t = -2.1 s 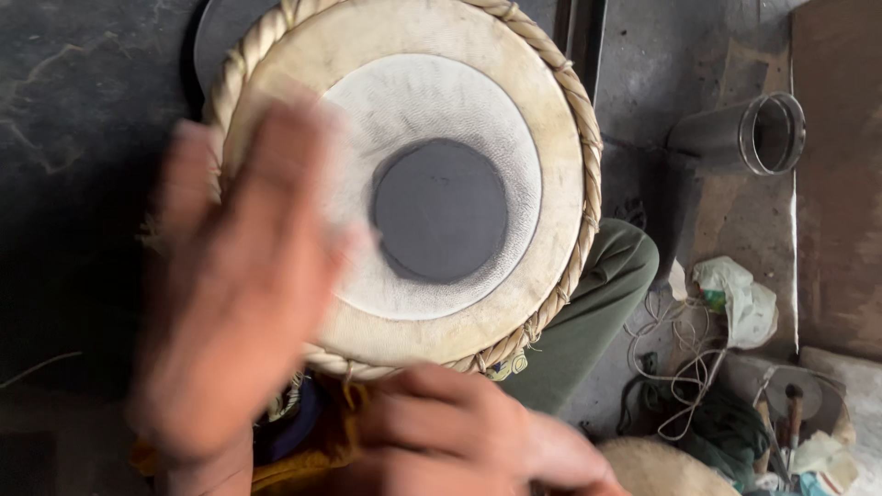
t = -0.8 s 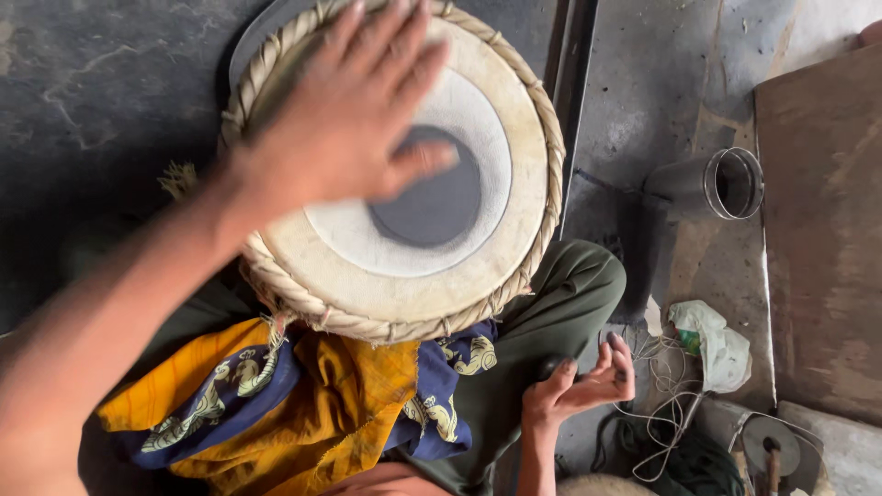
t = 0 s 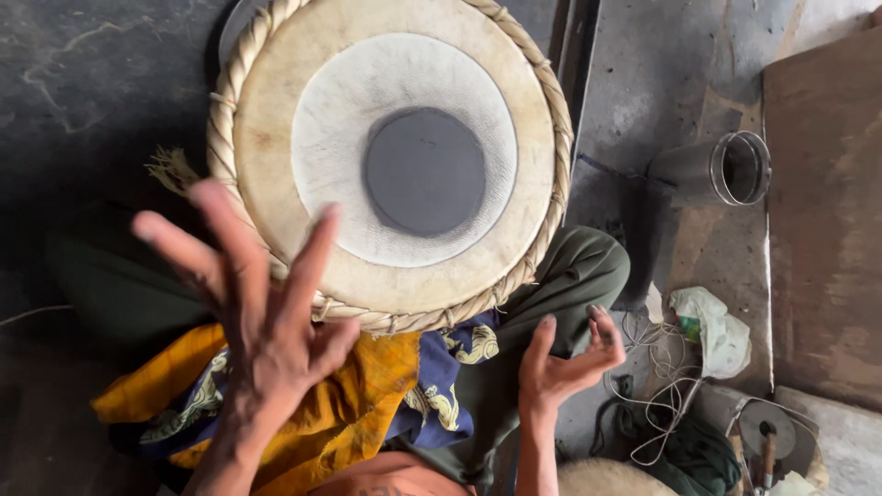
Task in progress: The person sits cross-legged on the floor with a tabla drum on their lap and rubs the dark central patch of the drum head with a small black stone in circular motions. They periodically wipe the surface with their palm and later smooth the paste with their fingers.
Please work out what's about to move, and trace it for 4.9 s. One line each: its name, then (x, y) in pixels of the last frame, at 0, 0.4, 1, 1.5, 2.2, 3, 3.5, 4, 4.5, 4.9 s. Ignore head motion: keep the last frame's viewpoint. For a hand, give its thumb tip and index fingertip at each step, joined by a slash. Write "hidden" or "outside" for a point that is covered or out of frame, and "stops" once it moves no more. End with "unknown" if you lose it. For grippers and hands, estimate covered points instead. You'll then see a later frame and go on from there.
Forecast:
tabla drum: (390, 149) (390, 149) (390, 149) (390, 149) (404, 161) (400, 155) (408, 149) (412, 149) (411, 147) (406, 153)
small black polishing stone: hidden hidden (457, 397) (537, 205) hidden hidden hidden hidden hidden hidden
left hand: (358, 316)/(313, 214) (402, 382)/(339, 313) (474, 439)/(473, 396) (356, 264)/(338, 186) (363, 134)/(287, 11) (357, 120)/(280, 2) (353, 111)/outside (355, 114)/outside (354, 116)/outside (345, 113)/outside
right hand: (547, 316)/(591, 318) (554, 322)/(595, 316) (583, 458)/(559, 393) (635, 132)/(569, 144) (386, 313)/(400, 245) (447, 194)/(468, 149) (435, 150)/(458, 109) (412, 247)/(426, 189) (399, 271)/(410, 211) (391, 256)/(402, 200)

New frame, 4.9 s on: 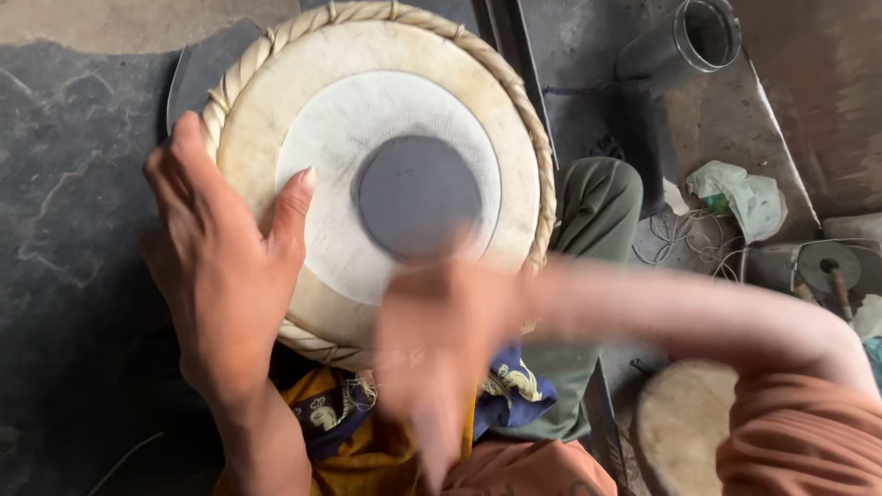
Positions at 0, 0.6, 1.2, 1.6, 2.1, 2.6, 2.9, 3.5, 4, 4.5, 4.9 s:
tabla drum: (378, 185) (383, 186) (378, 183) (379, 180) (381, 179) (362, 184) (356, 190) (361, 186) (362, 189) (357, 191) (354, 187)
left hand: (306, 173)/(184, 108) (320, 168)/(194, 96) (316, 177)/(195, 109) (291, 173)/(193, 112) (288, 183)/(206, 119) (256, 203)/(167, 151) (255, 223)/(169, 175) (267, 208)/(162, 157) (268, 207)/(150, 143) (401, 298)/(396, 213) (469, 296)/(437, 205)
right hand: (407, 284)/(394, 227) (403, 211)/(395, 161) (408, 185)/(401, 135) (420, 98)/(422, 53) (410, 216)/(397, 170) outside (605, 301)/(598, 299) (604, 305)/(606, 296) (608, 309)/(608, 304) (608, 312)/(608, 306) (561, 278)/(594, 280)

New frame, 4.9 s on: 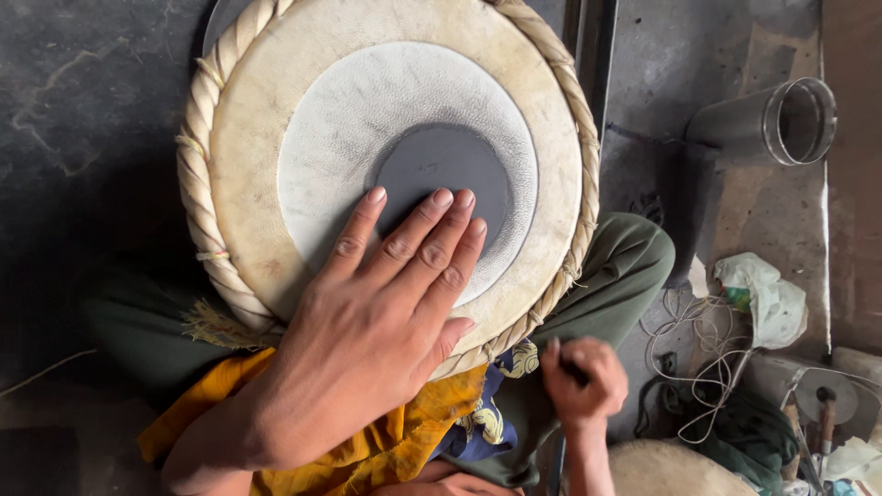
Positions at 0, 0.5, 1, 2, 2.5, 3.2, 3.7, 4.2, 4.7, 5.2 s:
tabla drum: (389, 176) (403, 168) (423, 170) (416, 176) (416, 168) (413, 158) (416, 155) (422, 164) (410, 160) (419, 144)
small black polishing stone: (573, 369) (593, 175) hidden hidden hidden hidden hidden hidden hidden hidden
left hand: (471, 327)/(469, 224) (339, 129)/outside (346, 126)/(230, 7) (320, 137)/(279, 51) (331, 117)/(278, 62) (315, 106)/(262, 58) (312, 117)/(256, 67) (316, 118)/(261, 54) (309, 118)/(249, 68) (321, 136)/(272, 93)
right hand: (564, 323)/(597, 338) (654, 103)/(704, 46) (455, 39)/(452, 19) (401, 48)/(394, 17) (361, 200)/(345, 174) (413, 57)/(406, 23) (336, 269)/(323, 251) (427, 21)/(428, 4) (386, 167)/(385, 154) (400, 276)/(404, 263)

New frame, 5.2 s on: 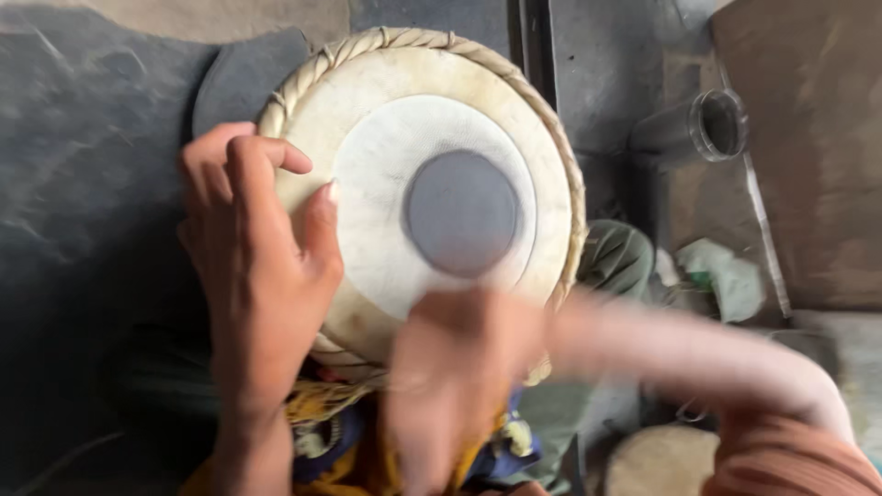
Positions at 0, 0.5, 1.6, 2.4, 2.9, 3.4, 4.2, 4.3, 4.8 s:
tabla drum: (416, 204) (421, 202) (378, 207) (381, 200) (397, 216) (407, 220) (382, 205) stops
small black polishing stone: hidden hidden (554, 99) (543, 116) (543, 142) (453, 295) hidden hidden hidden
left hand: (329, 209)/(290, 182) (324, 202)/(291, 184) (570, 306)/(566, 182) (516, 313)/(481, 213) (499, 336)/(438, 242) (482, 281)/(445, 244) (425, 187)/(422, 205) (310, 84)/(313, 102) (496, 242)/(485, 260)
right hand: (418, 321)/(418, 309) (472, 134)/(476, 136) outside/(610, 23) outside/(574, 28) (584, 14)/(560, 52) (589, 144)/(515, 81) (553, 60)/(496, 33) (535, 67)/(477, 37) (504, 108)/(501, 80)

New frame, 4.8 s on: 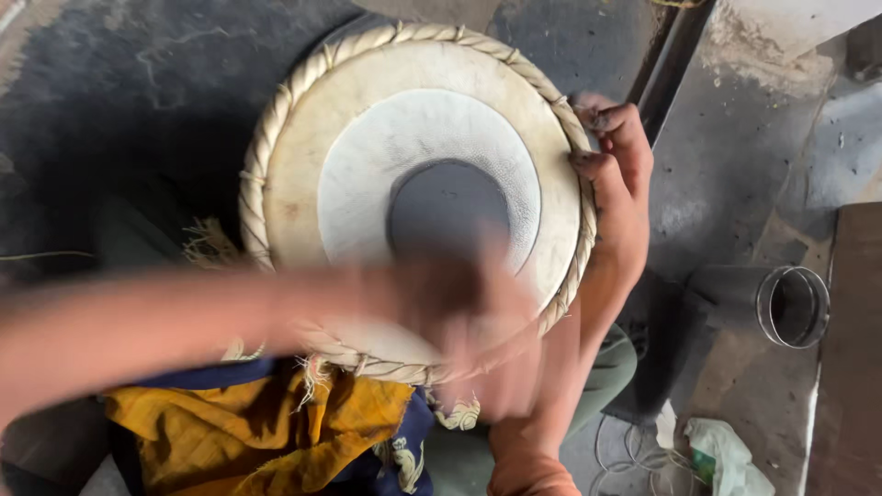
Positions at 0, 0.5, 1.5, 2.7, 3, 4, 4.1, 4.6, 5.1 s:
left hand: (502, 286)/(482, 295) (440, 74)/(423, 88) (482, 122)/(459, 132) (479, 294)/(446, 300) (478, 221)/(446, 231) (508, 215)/(469, 228) (508, 262)/(466, 272) (487, 158)/(450, 174) (579, 201)/(537, 216)
right hand: (573, 171)/(581, 144) (588, 125)/(599, 131) (583, 158)/(596, 122) (578, 168)/(597, 119) (581, 171)/(599, 131) (588, 161)/(606, 112) (588, 161)/(604, 114) (590, 154)/(598, 112) (596, 155)/(594, 114)

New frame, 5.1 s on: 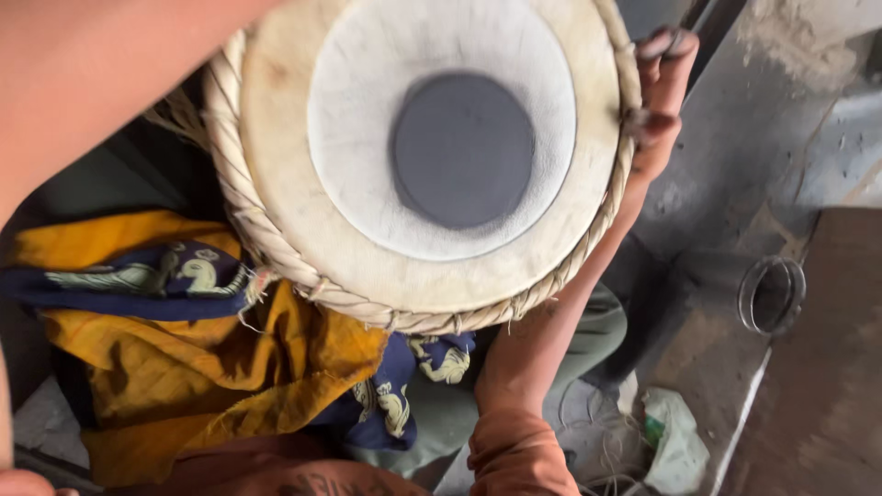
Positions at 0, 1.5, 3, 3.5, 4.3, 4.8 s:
tabla drum: (422, 131) (430, 124) (430, 124) (430, 124) (406, 74) (408, 72)
left hand: (606, 159)/(563, 168) outside/(273, 7) outside/(299, 5) outside/(298, 11) (460, 206)/(442, 192) (484, 120)/(465, 127)
right hand: (629, 111)/(636, 64) (581, 223)/(582, 183) (561, 358)/(625, 363) (489, 389)/(577, 323) (521, 252)/(580, 185) (534, 232)/(561, 176)

